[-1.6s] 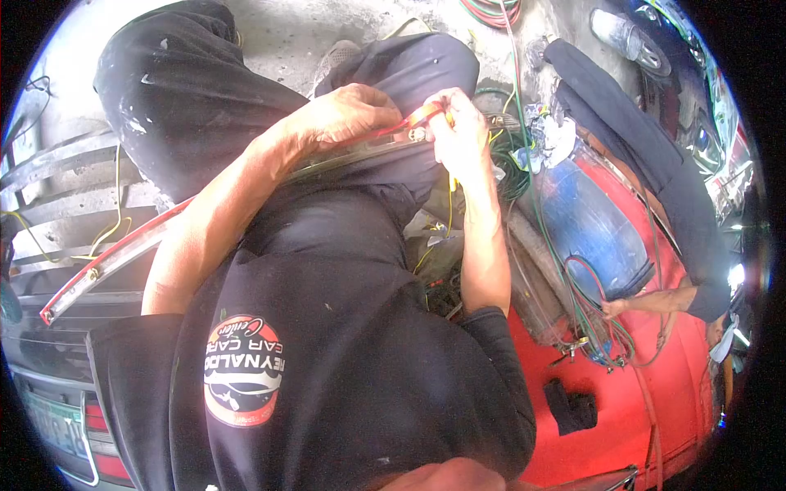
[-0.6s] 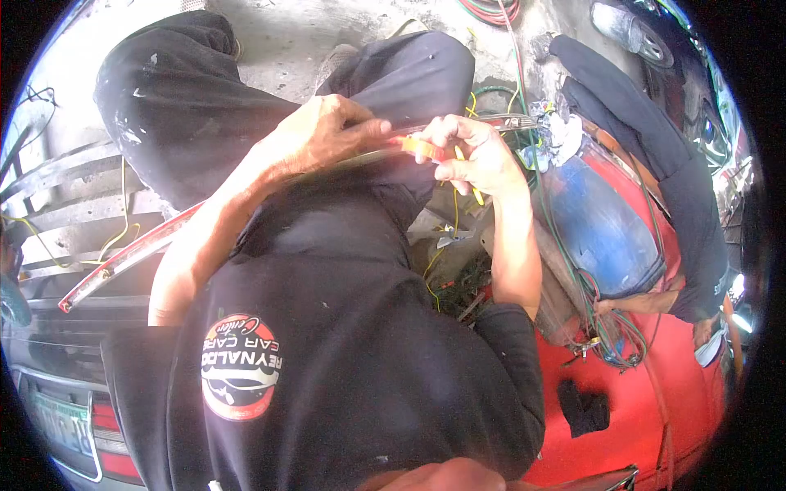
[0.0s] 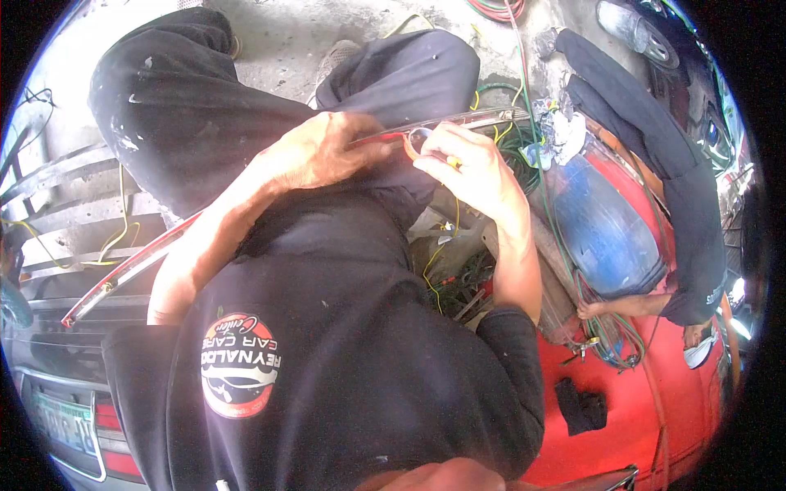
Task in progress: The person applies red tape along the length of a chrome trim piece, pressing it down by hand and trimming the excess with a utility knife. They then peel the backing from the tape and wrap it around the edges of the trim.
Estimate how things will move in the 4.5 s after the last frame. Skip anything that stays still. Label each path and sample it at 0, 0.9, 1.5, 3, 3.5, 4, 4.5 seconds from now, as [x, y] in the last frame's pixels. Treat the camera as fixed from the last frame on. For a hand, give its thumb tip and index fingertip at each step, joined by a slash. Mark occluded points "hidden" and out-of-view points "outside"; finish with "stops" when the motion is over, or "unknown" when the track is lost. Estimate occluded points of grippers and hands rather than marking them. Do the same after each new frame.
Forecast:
long chrome trim piece: [295, 169] [295, 172] [288, 174] [318, 184] [313, 184] [321, 187] [321, 172]
red tape roll: [420, 142] [423, 139] [418, 137] [414, 128] [419, 127] [438, 173] [441, 153]
yellow utility knife: [454, 163] hidden hidden [464, 179] [468, 182] stops
left hand: [380, 147]/[373, 140] [386, 150]/[378, 146] [398, 147]/[381, 143] [399, 138]/[385, 138] [395, 147]/[370, 148] [413, 163]/[404, 149] [421, 147]/[402, 147]
right hand: [422, 163]/[425, 152] [417, 155]/[421, 145] [411, 153]/[417, 144] [423, 127]/[415, 114] [426, 130]/[422, 119] [443, 175]/[451, 162] [445, 163]/[454, 155]

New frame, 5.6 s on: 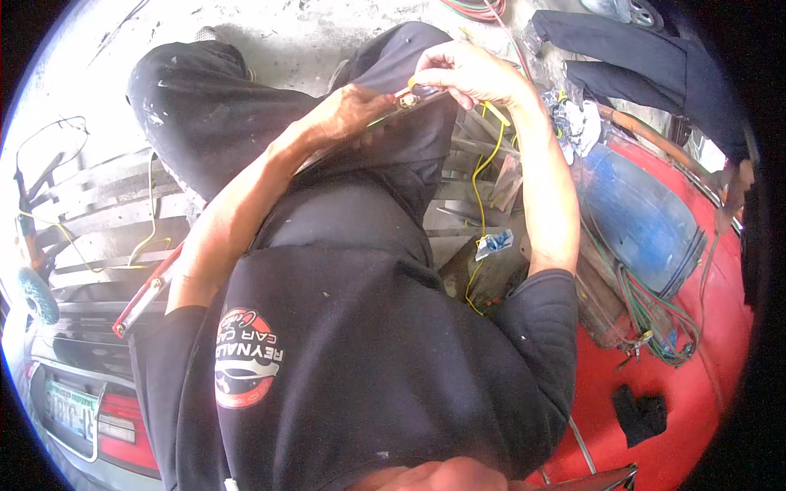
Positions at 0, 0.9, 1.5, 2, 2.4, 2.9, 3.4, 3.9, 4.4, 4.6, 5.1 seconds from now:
long chrome trim piece: [309, 160] [330, 141] [343, 135] [341, 137] [342, 140] [352, 143] [348, 147] [368, 129] [379, 131] [375, 132] [372, 135]
red tape roll: [424, 86] [469, 112] [469, 98] [466, 97] [461, 94] [467, 96] [474, 98] [481, 100] [492, 103] [492, 104] [486, 115]
yellow utility knife: [494, 112] hidden hidden hidden hidden hidden hidden hidden hidden [523, 126] [517, 141]
left hand: [395, 97]/[389, 123] [402, 112]/[391, 107] [403, 105]/[393, 118] [403, 105]/[393, 116] [405, 103]/[396, 112] [422, 92]/[407, 92] [382, 111]/[370, 112] [456, 93]/[441, 93] [456, 104]/[442, 101] stops
right hand: [416, 80]/[421, 85] [458, 106]/[470, 106] [448, 89]/[466, 93] [445, 88]/[463, 91] [445, 86]/[460, 93] [447, 83]/[461, 87] [444, 87]/[458, 89] [469, 116]/[481, 113] [487, 118]/[488, 112] [493, 115]/[493, 110] [488, 129]/[488, 122]

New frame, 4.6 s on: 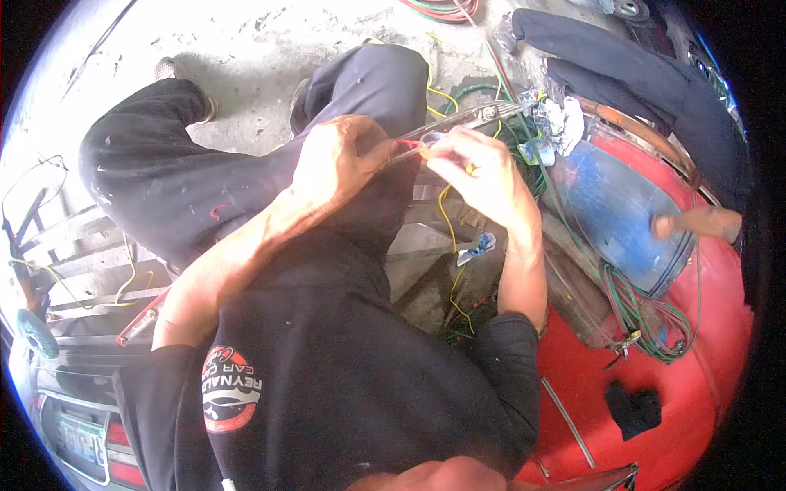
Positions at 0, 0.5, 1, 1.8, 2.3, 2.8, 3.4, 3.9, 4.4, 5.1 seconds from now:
long chrome trim piece: [309, 188] [307, 190] [304, 193] [303, 194] [309, 191] [326, 181] [333, 180] [339, 184] [364, 181] [369, 193]
red tape roll: [434, 145] [426, 160] [452, 133] [443, 129] [453, 130] [464, 131] [464, 148] [495, 151] [502, 169] [478, 177]
yellow utility knife: [470, 168] [462, 187] hidden hidden hidden hidden hidden hidden [511, 212] [485, 218]
left hand: [393, 145]/[379, 141] [393, 144]/[379, 140] [396, 149]/[382, 139] [393, 143]/[380, 137] [407, 149]/[395, 137] [437, 132]/[434, 137] [444, 136]/[437, 144] [446, 137]/[438, 134] [450, 139]/[443, 140] [451, 158]/[446, 144]
right hand: [433, 159]/[435, 151] [427, 176]/[428, 167] [436, 140]/[447, 137] [428, 127]/[441, 131] [438, 133]/[448, 136] [442, 138]/[452, 132] [457, 168]/[459, 155] [487, 139]/[503, 143] [485, 187]/[509, 182] [457, 163]/[482, 149]

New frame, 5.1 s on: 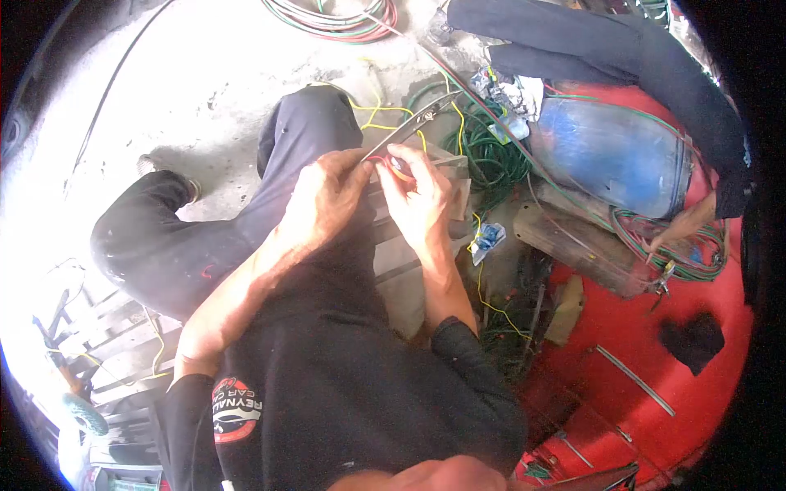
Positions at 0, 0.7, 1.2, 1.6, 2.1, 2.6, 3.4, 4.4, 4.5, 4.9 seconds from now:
long chrome trim piece: [313, 218] [303, 219] [297, 227] [292, 226] [287, 225] [293, 232] [283, 238] [270, 232] [276, 222] [250, 244]
red tape roll: [400, 169] [395, 174] [421, 183] [390, 172] [376, 176] hidden hidden hidden hidden hidden
yellow utility knife: [420, 203] [406, 217] hidden hidden hidden hidden hidden [434, 182] [452, 182] [455, 185]
red tape backing strip: hidden hidden hidden [337, 169] [315, 171] [302, 186] [274, 229] [272, 208] [272, 197] [90, 300]
left hand: [369, 163]/[367, 153] [354, 170]/[353, 171] [339, 185]/[337, 192] [343, 186]/[335, 171] [326, 181]/[320, 172] [306, 194]/[298, 181] [252, 248]/[243, 232] [222, 242]/[221, 229] [214, 230]/[213, 215] [73, 353]/[69, 346]
right hand: [378, 165]/[393, 144] [386, 181]/[399, 158] [406, 179]/[419, 156] [381, 180]/[387, 158] [365, 174]/[369, 157] [365, 171]/[369, 156] [365, 170]/[370, 159] [352, 191]/[347, 160] [371, 182]/[370, 151] [376, 181]/[379, 152]

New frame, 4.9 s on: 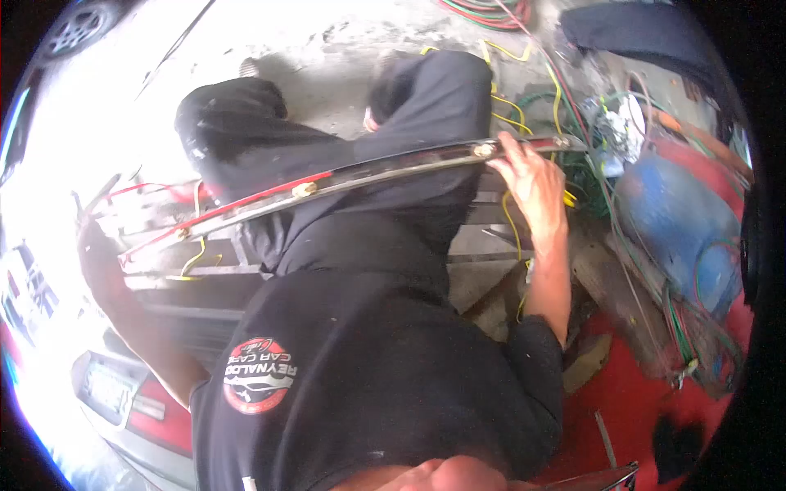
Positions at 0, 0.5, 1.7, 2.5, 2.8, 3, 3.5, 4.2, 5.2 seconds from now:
long chrome trim piece: [338, 179] [336, 176] [364, 165] [365, 156] [365, 160] [365, 160] [355, 164] [351, 163] [364, 158]
yellow utility knife: [566, 196] [564, 196] hidden [531, 244] [432, 237] [402, 247] [389, 206] [383, 162] [543, 243]
red tape backing strip: [139, 188] [101, 194] [315, 46] stops
left hand: [101, 233]/[99, 225] [136, 174]/[142, 161] [338, 188]/[352, 157] [349, 181]/[346, 155] [404, 232]/[397, 214] [394, 228]/[384, 210] [357, 196]/[352, 174] [312, 188]/[308, 178] [322, 183]/[333, 154]
right hand: [493, 161]/[504, 135] [491, 160]/[500, 130] [553, 205]/[563, 208] [575, 216]/[573, 216] [430, 206]/[432, 183] [417, 194]/[395, 184] [386, 210]/[383, 195] [396, 167]/[389, 155] [546, 241]/[548, 239]

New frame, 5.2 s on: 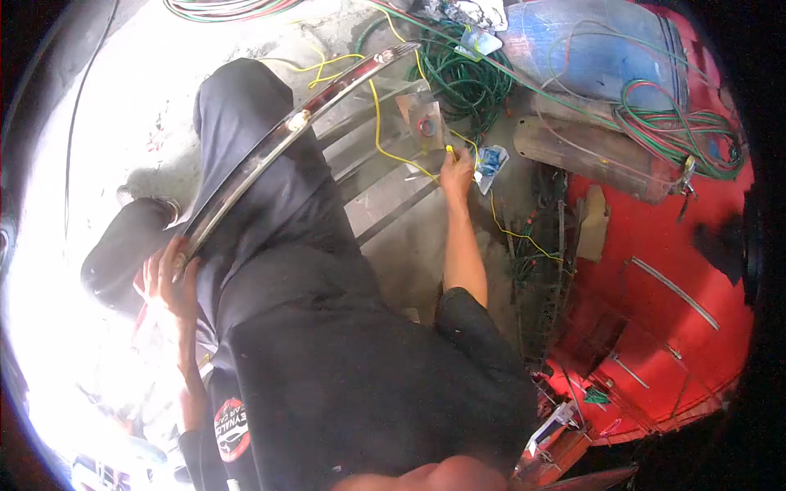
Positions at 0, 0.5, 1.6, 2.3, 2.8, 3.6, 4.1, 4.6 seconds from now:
long chrome trim piece: [206, 218] [207, 220] [191, 243] stops
red tape roll: [426, 126] [426, 126] [347, 147] [257, 223] [258, 222] [247, 221] [248, 223] [259, 209]
yellow utility knife: [450, 156] [443, 135] hidden [409, 168] stops
left hand: [190, 262]/[175, 239] [193, 269]/[166, 243] [240, 279]/[234, 271] [250, 241]/[233, 218] [252, 225]/[244, 212] [247, 225]/[260, 221] [238, 220]/[238, 213] [249, 236]/[234, 223]
right hand: [449, 152]/[452, 149] [443, 133]/[450, 126] [351, 151]/[341, 141] [266, 226]/[270, 236] [263, 242]/[264, 247] [252, 244]/[246, 233] [258, 247]/[253, 239] [268, 232]/[257, 210]

